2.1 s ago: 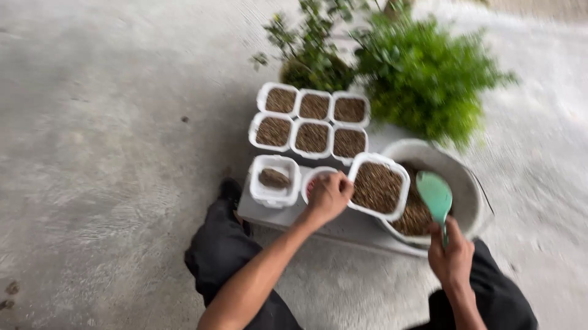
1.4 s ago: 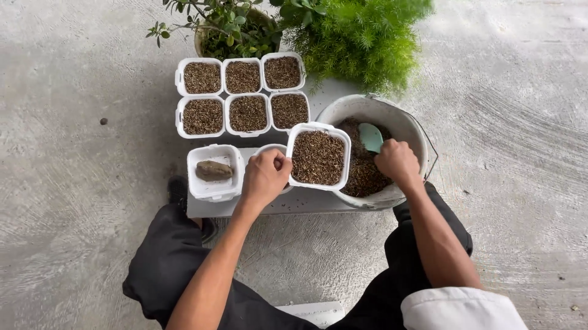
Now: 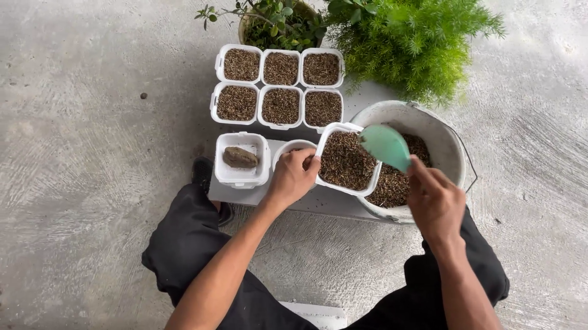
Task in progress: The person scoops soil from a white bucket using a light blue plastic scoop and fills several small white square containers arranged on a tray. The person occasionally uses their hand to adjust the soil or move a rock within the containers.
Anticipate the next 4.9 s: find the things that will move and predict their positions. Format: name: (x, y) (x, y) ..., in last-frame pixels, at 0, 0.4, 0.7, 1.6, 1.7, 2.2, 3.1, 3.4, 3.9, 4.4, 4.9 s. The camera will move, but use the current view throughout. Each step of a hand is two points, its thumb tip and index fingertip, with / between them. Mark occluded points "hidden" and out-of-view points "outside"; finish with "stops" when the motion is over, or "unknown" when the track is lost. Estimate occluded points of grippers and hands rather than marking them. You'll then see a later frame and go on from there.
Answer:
light blue plastic scoop: (397, 156) (375, 165) (375, 155) (369, 155) (363, 167) (398, 174) (363, 162) (444, 160) (404, 158) (424, 160) (377, 166)
left hand: (317, 157)/(319, 161) (316, 161)/(317, 159) (315, 159)/(317, 152) (314, 167)/(315, 150) (313, 165)/(317, 149) (312, 170)/(317, 147) (314, 163)/(318, 154) (311, 168)/(314, 159) (312, 168)/(315, 158) stops
right hand: (416, 170)/(408, 161) (388, 175)/(387, 164) (391, 174)/(388, 160) (391, 172)/(385, 159) (385, 180)/(379, 172) (423, 192)/(416, 173) (388, 176)/(379, 168) (460, 167)/(462, 167) (414, 163)/(414, 164) (436, 168)/(436, 162) (392, 178)/(391, 171)

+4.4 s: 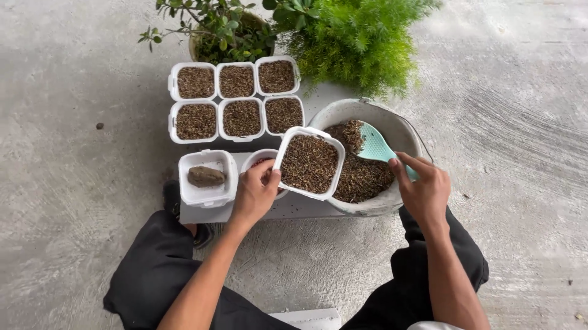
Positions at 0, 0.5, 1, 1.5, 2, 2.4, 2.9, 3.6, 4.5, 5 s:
light blue plastic scoop: (382, 151) (338, 164) (341, 160) (341, 167) (317, 167) (321, 167) (331, 147) (340, 180) (395, 161) (349, 157)
right hand: (394, 158)/(394, 151) (353, 173)/(351, 167) (355, 170)/(353, 162) (354, 179)/(352, 170) (333, 179)/(331, 173) (338, 178)/(336, 168) (351, 157)/(347, 149) (364, 187)/(360, 181) (411, 166)/(417, 165) (369, 169)/(371, 164)

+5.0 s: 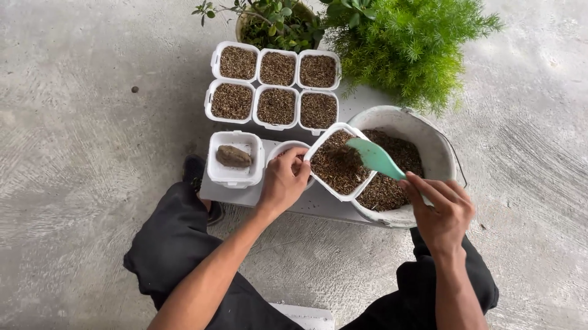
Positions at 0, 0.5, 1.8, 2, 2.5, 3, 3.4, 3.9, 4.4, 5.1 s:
light blue plastic scoop: (386, 166) (376, 167) (373, 161) (365, 162) (370, 157) (377, 197) (380, 168) (395, 167) (376, 163) (435, 175)
right hand: (404, 181)/(407, 176) (395, 179)/(396, 179) (397, 177)/(393, 177) (387, 176)/(385, 179) (390, 171)/(390, 168) (406, 200)/(408, 199) (408, 179)/(405, 180) (432, 178)/(423, 185) (412, 170)/(405, 187) (461, 178)/(460, 184)

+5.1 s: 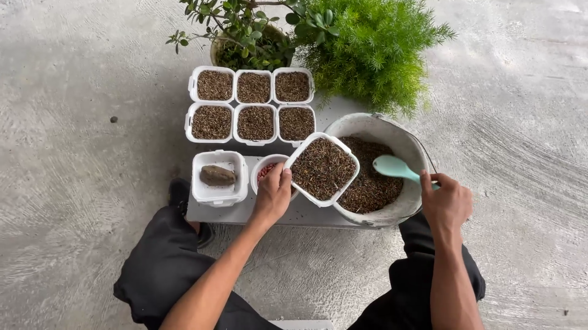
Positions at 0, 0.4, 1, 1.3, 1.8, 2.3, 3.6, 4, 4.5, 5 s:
light blue plastic scoop: (404, 171) (379, 176) (342, 188) (327, 175) (358, 186) (341, 167) (379, 183) stops
white square container of soil: (322, 169) (319, 171) (314, 172) (311, 173) (312, 171) (318, 175) (293, 135) (267, 93) (272, 90) (245, 103)
left hand: (288, 170)/(287, 166) (284, 167)/(288, 161) (281, 168)/(288, 165) (278, 168)/(287, 166) (281, 167)/(287, 165) (286, 171)/(289, 170) (281, 145)/(294, 152) (254, 106)/(261, 112) (295, 203)/(296, 200) (283, 212)/(286, 205)
right hand: (428, 172)/(428, 178) (397, 182)/(406, 181) (361, 192)/(367, 189) (347, 179)/(352, 179) (376, 189)/(383, 188) (359, 171)/(364, 175) (340, 132)/(342, 126) (326, 93)/(326, 90) (309, 85)/(312, 85) (277, 98)/(282, 95)

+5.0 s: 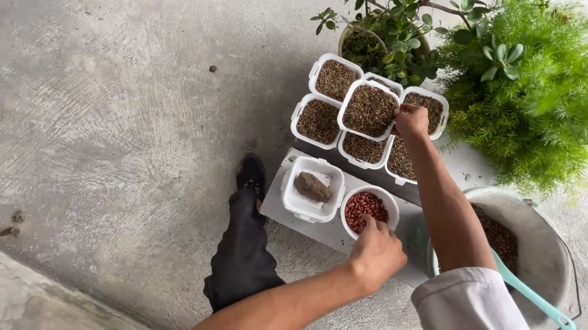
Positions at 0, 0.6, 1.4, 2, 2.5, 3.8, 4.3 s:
white square container of soil: (369, 110) (333, 94) (333, 90) (331, 95) (341, 106) stops
brown rock: (312, 187) (312, 187) (312, 187) (312, 187) hidden (311, 193) (369, 216)
left hand: (375, 257)/(378, 248) (351, 250)/(355, 225) (351, 258)/(355, 226) (356, 253)/(358, 222) (352, 202)/(347, 192) (290, 172)/(290, 168) (301, 169)/(300, 164)
right hand: (396, 110)/(400, 107) (360, 92)/(362, 87) (361, 93)/(358, 93) (358, 98)/(355, 99) (432, 143)/(428, 152) (314, 205)/(320, 185) (358, 222)/(379, 212)

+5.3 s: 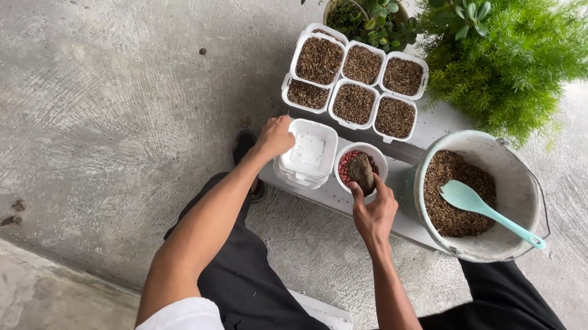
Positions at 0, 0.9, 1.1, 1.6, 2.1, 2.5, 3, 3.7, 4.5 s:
light blue plastic scoop: (485, 210) (485, 210) (485, 210) (485, 210) (485, 210) (485, 210) (485, 210) (476, 212) (467, 213)
brown rock: (360, 173) (328, 159) (321, 156) (310, 151) (320, 156) stops
white square plastic container: (309, 148) (302, 129) (298, 116) (321, 86) (353, 128) (370, 158) (406, 181) (380, 171) (366, 173)
left hand: (287, 131)/(288, 129) (277, 125)/(269, 111) (273, 111)/(263, 96) (291, 81)/(286, 72) (329, 114)/(330, 93) (358, 148)/(354, 132) (437, 168)/(414, 166) (383, 147)/(380, 132) (353, 145)/(356, 144)
right hand: (353, 184)/(369, 175) (320, 164)/(333, 176) (315, 162)/(331, 162) (302, 182)/(305, 156) (369, 201)/(368, 207) (444, 214)/(446, 236) (441, 189)/(427, 194) (476, 220)/(486, 212) (467, 223)/(471, 233)

